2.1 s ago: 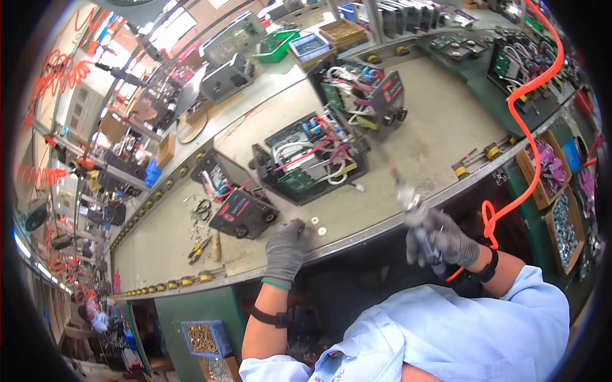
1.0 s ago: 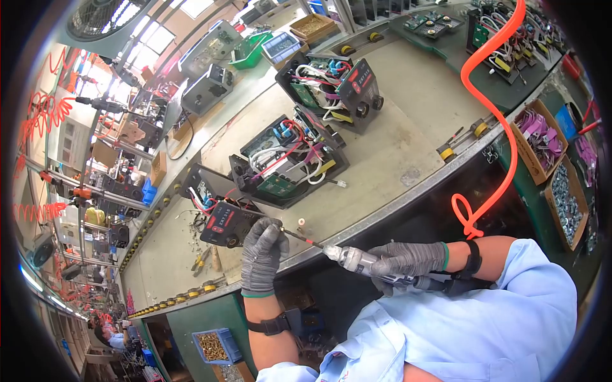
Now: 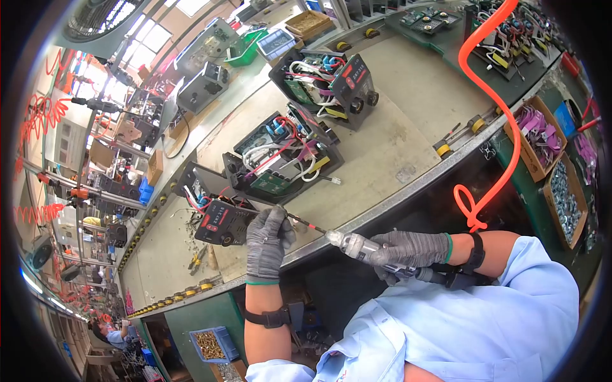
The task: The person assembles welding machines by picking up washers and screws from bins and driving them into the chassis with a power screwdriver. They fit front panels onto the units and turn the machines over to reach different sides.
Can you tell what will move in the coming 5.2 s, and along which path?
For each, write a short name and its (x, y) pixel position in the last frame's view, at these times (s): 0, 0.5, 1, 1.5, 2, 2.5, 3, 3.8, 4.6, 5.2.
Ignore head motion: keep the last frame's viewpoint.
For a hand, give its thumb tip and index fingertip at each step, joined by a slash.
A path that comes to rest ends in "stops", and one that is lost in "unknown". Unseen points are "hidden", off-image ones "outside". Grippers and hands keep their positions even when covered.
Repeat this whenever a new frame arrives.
silver pneumatic screwdriver: (369, 252) (373, 256) (383, 251) (384, 256) (377, 255) (364, 257) (341, 250) (323, 267) (326, 258) (331, 254)
small brass screw: (286, 213) (293, 221) (309, 202) (307, 203) (297, 208) (290, 201) (284, 188) hidden hidden hidden
small silver washer: hidden hidden hidden hidden (293, 201) (288, 198) (282, 188) hidden hidden hidden
left hand: (277, 206)/(281, 216) (283, 211)/(293, 217) (307, 233)/(298, 231) (308, 228)/(296, 224) (290, 205)/(289, 205) (280, 195)/(282, 199) (225, 168)/(222, 176) (228, 169)/(226, 172) (228, 170)/(227, 175) (234, 182)/(230, 196)
right hand: (373, 260)/(370, 264) (382, 263)/(375, 270) (390, 260)/(385, 265) (387, 266)/(382, 267) (380, 267)/(374, 267) (372, 272)/(365, 267) (338, 250)/(342, 253) (331, 232)/(302, 264) (328, 228)/(307, 254) (334, 221)/(316, 251)

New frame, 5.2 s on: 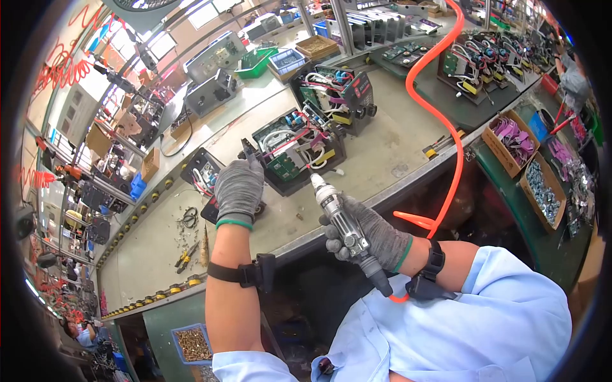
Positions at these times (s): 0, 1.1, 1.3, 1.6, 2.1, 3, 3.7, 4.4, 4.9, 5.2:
silver pneumatic screwdriver: (342, 223) (388, 217) (378, 212) (315, 196) (255, 197) (360, 224) (372, 234) (357, 244) (358, 239) (359, 237)
open black welding machine with red wire: (295, 148) (282, 132) stops
open black welding machine with purple strip: (204, 181) (204, 181) (204, 181) (204, 181) (225, 184) (225, 185) stops
small brass screw: (299, 217) (299, 217) (299, 217) (299, 217) (299, 217) (299, 217) (297, 216) (282, 218) stops
left hand: (256, 157)/(246, 173) (214, 111)/(206, 112) (180, 209)/(180, 207) (244, 235)/(245, 223) (204, 197)/(202, 188) (247, 179)/(235, 183) (300, 219)/(294, 217) (271, 209)/(285, 215) (276, 207)/(288, 215) (276, 205)/(286, 213)
right hand: (346, 193)/(329, 221) (394, 213)/(379, 229) (385, 210)/(369, 222) (317, 205)/(306, 212) (251, 205)/(251, 207) (366, 238)/(345, 230) (380, 233)/(370, 247) (365, 252)/(360, 256) (372, 238)/(362, 255) (373, 231)/(365, 254)

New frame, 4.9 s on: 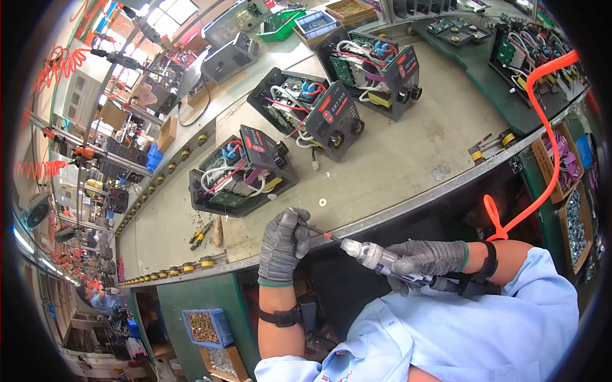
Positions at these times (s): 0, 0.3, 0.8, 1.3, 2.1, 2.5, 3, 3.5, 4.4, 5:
silver pneumatic screwdriver: (382, 261) (385, 261) (391, 257) (393, 250) (413, 243) (412, 243) (368, 267) (289, 263) (281, 277) (285, 275)
small brass screw: (294, 214) (296, 217) (311, 215) (317, 211) (337, 186) (338, 191) (281, 226) (228, 212) hidden hidden
small silver washer: (322, 202) (322, 202) (322, 202) (322, 202) hidden hidden (276, 221) (226, 211) hidden hidden
left hand: (292, 210)/(306, 217) (292, 209)/(304, 216) (308, 199)/(315, 213) (314, 194)/(317, 211) (323, 199)/(311, 200) (321, 195)/(305, 196) (271, 224)/(276, 224) (208, 214)/(195, 208) (224, 209)/(215, 199) (227, 208)/(218, 200)
right hand: (398, 270)/(384, 275) (401, 261)/(387, 276) (400, 261)/(392, 275) (402, 261)/(393, 264) (423, 246)/(409, 256) (421, 252)/(406, 257) (374, 277)/(369, 278) (281, 263)/(295, 269) (281, 260)/(270, 271) (280, 266)/(278, 271)

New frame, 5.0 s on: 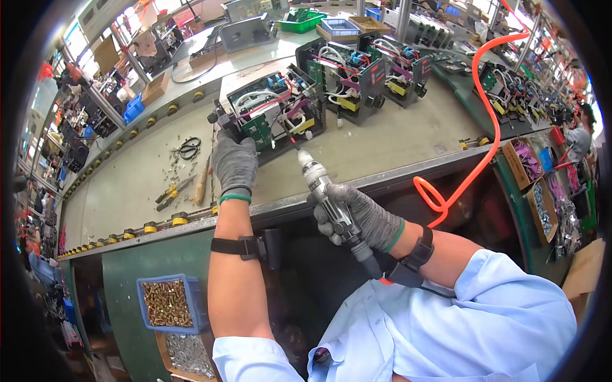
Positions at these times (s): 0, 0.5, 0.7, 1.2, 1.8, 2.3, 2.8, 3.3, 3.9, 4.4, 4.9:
silver pneumatic screwdriver: (330, 201) (330, 194) (334, 196) (382, 213) (396, 195) (384, 196) (379, 197) (381, 192) (373, 171) (358, 169) (355, 171)
small brass screw: hidden hidden hidden hidden hidden (302, 161) (304, 162) (308, 144) (311, 118) (297, 115) hidden
left hand: (246, 139)/(233, 132) (246, 141)/(234, 130) (248, 149)/(231, 138) (298, 159)/(288, 149) (295, 162)/(285, 159) (291, 148)/(300, 155) (292, 149)/(298, 153) (295, 143)/(294, 148) (285, 111)/(285, 124) (270, 121)/(275, 123) (289, 135)/(288, 133)
right hand: (331, 185)/(316, 201) (325, 187)/(321, 201) (331, 189)/(326, 204) (386, 213)/(376, 226) (407, 201)/(392, 211) (399, 207)/(383, 212) (392, 209)/(378, 211) (393, 205)/(378, 208) (386, 178)/(369, 187) (368, 175)/(353, 185) (363, 177)/(350, 188)

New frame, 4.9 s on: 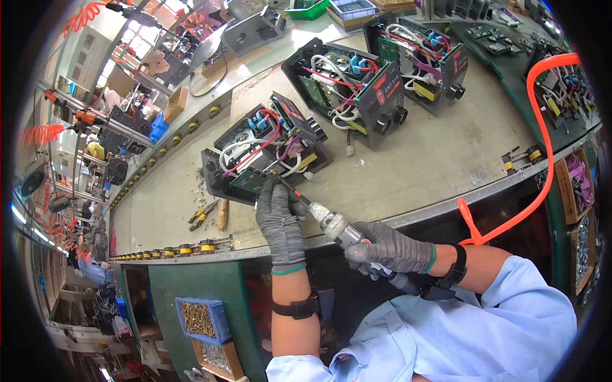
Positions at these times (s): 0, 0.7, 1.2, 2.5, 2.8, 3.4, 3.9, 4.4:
silver pneumatic screwdriver: (347, 236) (341, 238) (329, 252) (318, 266) (325, 273) (554, 220) hidden hidden
open black welding machine with purple strip: (264, 150) (266, 148) (271, 152) (263, 162) (263, 162) (261, 147) (259, 129) (259, 129)
left hand: (279, 186)/(282, 180) (258, 179)/(246, 176) (235, 124)/(230, 119) (154, 195)/(145, 180) (231, 254)/(218, 243) (219, 172)/(220, 167) (201, 189)/(205, 185) (212, 183)/(211, 169)
right hand: (349, 254)/(345, 249) (338, 255)/(333, 248) (330, 248)/(318, 261) (305, 240)/(295, 255) (316, 240)/(304, 261) (551, 233)/(551, 222) (538, 201)/(540, 192) (515, 151)/(505, 137)

